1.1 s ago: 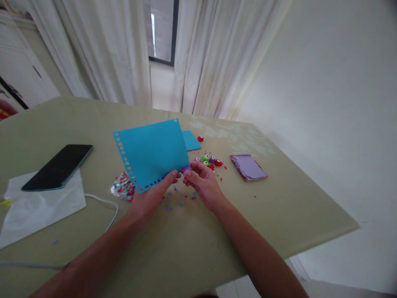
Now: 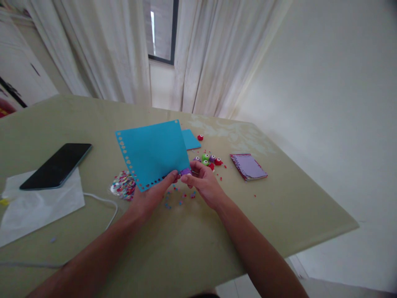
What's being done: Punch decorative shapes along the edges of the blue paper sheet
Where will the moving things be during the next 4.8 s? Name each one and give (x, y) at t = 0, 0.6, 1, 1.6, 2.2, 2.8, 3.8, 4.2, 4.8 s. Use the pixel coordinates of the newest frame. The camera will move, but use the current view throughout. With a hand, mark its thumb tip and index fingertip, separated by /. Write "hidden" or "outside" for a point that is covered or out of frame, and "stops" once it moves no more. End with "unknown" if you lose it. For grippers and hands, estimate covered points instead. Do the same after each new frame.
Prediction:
blue paper sheet with punched edges: (154, 153) (139, 145) (142, 139) (147, 129) (155, 135) (158, 135) (168, 141) (167, 143) (170, 144)
purple craft punch: (185, 172) (193, 171) (198, 170) stops
left hand: (178, 169)/(176, 169) (164, 164)/(166, 175) unknown
right hand: (179, 177)/(184, 170) (192, 171)/(189, 169) (163, 183)/(158, 172) (180, 170)/(178, 164) (182, 167)/(183, 163) (178, 169)/(181, 168) (181, 168)/(183, 175) (183, 167)/(184, 174) (180, 170)/(183, 176)

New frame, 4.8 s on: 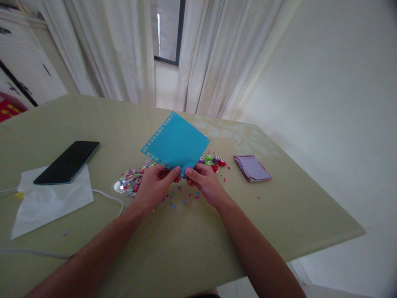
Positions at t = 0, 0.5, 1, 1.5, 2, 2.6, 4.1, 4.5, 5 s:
blue paper sheet with punched edges: (176, 144) (176, 145) (167, 134) (137, 120) (147, 124) (162, 133) (175, 154) (172, 152) (171, 136)
purple craft punch: (189, 171) (187, 173) (193, 170) (194, 169) stops
purple craft punch: hidden hidden hidden (164, 166) (174, 176) (188, 164) (187, 168) stops
left hand: (184, 168)/(180, 174) (184, 168)/(180, 174) (177, 162)/(175, 167) (158, 149)/(156, 157) (165, 153)/(163, 156) (176, 161)/(172, 164) (184, 168)/(181, 170) (181, 165)/(177, 169) (168, 154)/(164, 153)
right hand: (185, 170)/(187, 176) (183, 170)/(188, 177) (188, 175)/(186, 165) (171, 177)/(167, 162) (174, 181)/(171, 171) (185, 166)/(186, 158) (184, 165)/(190, 173) (182, 168)/(187, 166) (182, 173)/(180, 167)

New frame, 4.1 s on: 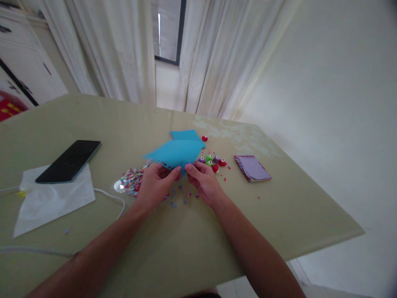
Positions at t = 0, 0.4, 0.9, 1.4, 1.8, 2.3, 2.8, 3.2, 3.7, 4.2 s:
blue paper sheet with punched edges: (176, 154) (173, 151) (172, 136) (153, 126) (155, 132) (168, 138) (167, 138) (171, 139) (174, 144) (175, 148)
purple craft punch: (155, 181) (155, 181) (155, 181) (155, 181) (175, 174) (187, 165) (188, 164) (189, 164) (191, 167) (189, 168)
left hand: (185, 168)/(182, 170) (182, 165)/(178, 168) (169, 154)/(165, 153) (159, 149)/(156, 150) (162, 151)/(156, 152) (174, 157)/(167, 157) (174, 159)/(168, 159) (175, 160)/(169, 161) (180, 165)/(176, 170) (181, 167)/(177, 171)
right hand: (185, 165)/(191, 173) (183, 167)/(188, 166) (182, 173)/(181, 167) (160, 186)/(156, 175) (169, 178)/(171, 169) (181, 168)/(186, 160) (180, 168)/(187, 160) (180, 169)/(189, 160) (186, 164)/(191, 168) (188, 162)/(192, 170)

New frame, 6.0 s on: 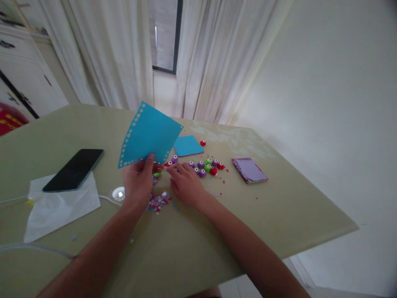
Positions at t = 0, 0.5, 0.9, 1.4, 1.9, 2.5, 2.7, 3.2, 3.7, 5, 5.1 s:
blue paper sheet with punched edges: (149, 137) (149, 133) (161, 140) (169, 144) (174, 148) (174, 147) (172, 146) (173, 146) (171, 146) (178, 152) (178, 151)
green craft punch: (156, 175) (174, 177) (193, 164) (194, 165) (195, 164) (196, 165) (196, 165) (195, 166) hidden hidden hidden
left hand: (154, 154)/(157, 164) (159, 155)/(160, 165) (171, 161)/(167, 167) (178, 166)/(176, 172) (179, 168)/(179, 175) (179, 168)/(178, 175) (178, 168)/(177, 174) (178, 168)/(178, 174) (179, 168)/(178, 175) (182, 172)/(180, 178) (182, 171)/(179, 178)
right hand: (172, 179)/(165, 171) (177, 182)/(170, 175) (191, 163)/(191, 161) (196, 160)/(193, 162) (196, 160)/(194, 161) (198, 158)/(195, 164) (199, 158)/(195, 164) (193, 162)/(193, 163) (190, 164)/(190, 165) (190, 164)/(195, 171) (191, 163)/(195, 171)

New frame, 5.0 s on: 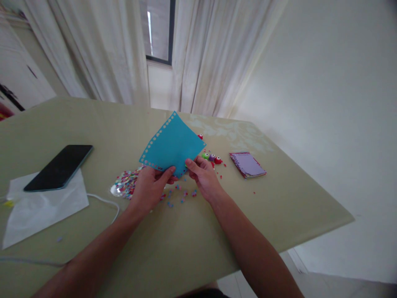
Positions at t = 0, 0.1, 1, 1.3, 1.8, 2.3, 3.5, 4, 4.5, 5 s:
blue paper sheet with punched edges: (172, 147) (172, 146) (123, 125) (125, 125) (135, 129) (160, 139) (168, 144) (173, 148) stops
red craft punch: hidden hidden (163, 160) (163, 160) (177, 166) (193, 160) (193, 162) (194, 164) stops
left hand: (177, 167)/(175, 174) (177, 167)/(174, 173) (145, 147)/(144, 152) (149, 148)/(147, 152) (155, 151)/(154, 160) (173, 165)/(171, 173) (175, 167)/(174, 179) (180, 170)/(177, 181) stops
right hand: (185, 159)/(191, 166) (185, 158)/(191, 166) (187, 180)/(183, 171) (168, 164)/(164, 159) (176, 171)/(178, 165) (186, 166)/(190, 159) (186, 166)/(193, 161) (192, 160)/(194, 165) (190, 161)/(193, 169) (190, 161)/(194, 170)

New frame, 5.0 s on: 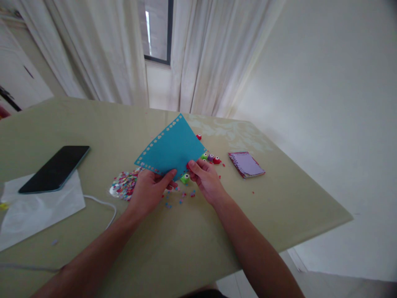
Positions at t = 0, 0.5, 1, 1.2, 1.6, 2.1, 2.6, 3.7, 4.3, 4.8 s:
blue paper sheet with punched edges: (172, 149) (173, 150) (162, 143) (153, 138) (124, 131) (129, 132) (154, 142) (171, 150) (175, 152) (177, 154)
red craft punch: (190, 166) (191, 166) (197, 162) (198, 171) (198, 172) (196, 173) stops
purple craft punch: (166, 155) (166, 155) (166, 155) (166, 155) (166, 155) (171, 152) (198, 160) (196, 163) (194, 165) (193, 166)
left hand: (178, 171)/(175, 181) (178, 172)/(175, 181) (172, 165)/(169, 175) (166, 160)/(163, 169) (144, 150)/(146, 157) (148, 151)/(149, 158) (169, 163)/(167, 172) (177, 171)/(175, 183) (179, 171)/(177, 178) (178, 172)/(177, 178)
right hand: (188, 161)/(192, 170) (187, 161)/(193, 172) (194, 160)/(194, 161) (195, 175)/(193, 168) (184, 167)/(181, 164) (171, 158)/(170, 150) (196, 157)/(194, 159) (196, 159)/(195, 165) (192, 161)/(196, 169) (191, 161)/(197, 170)

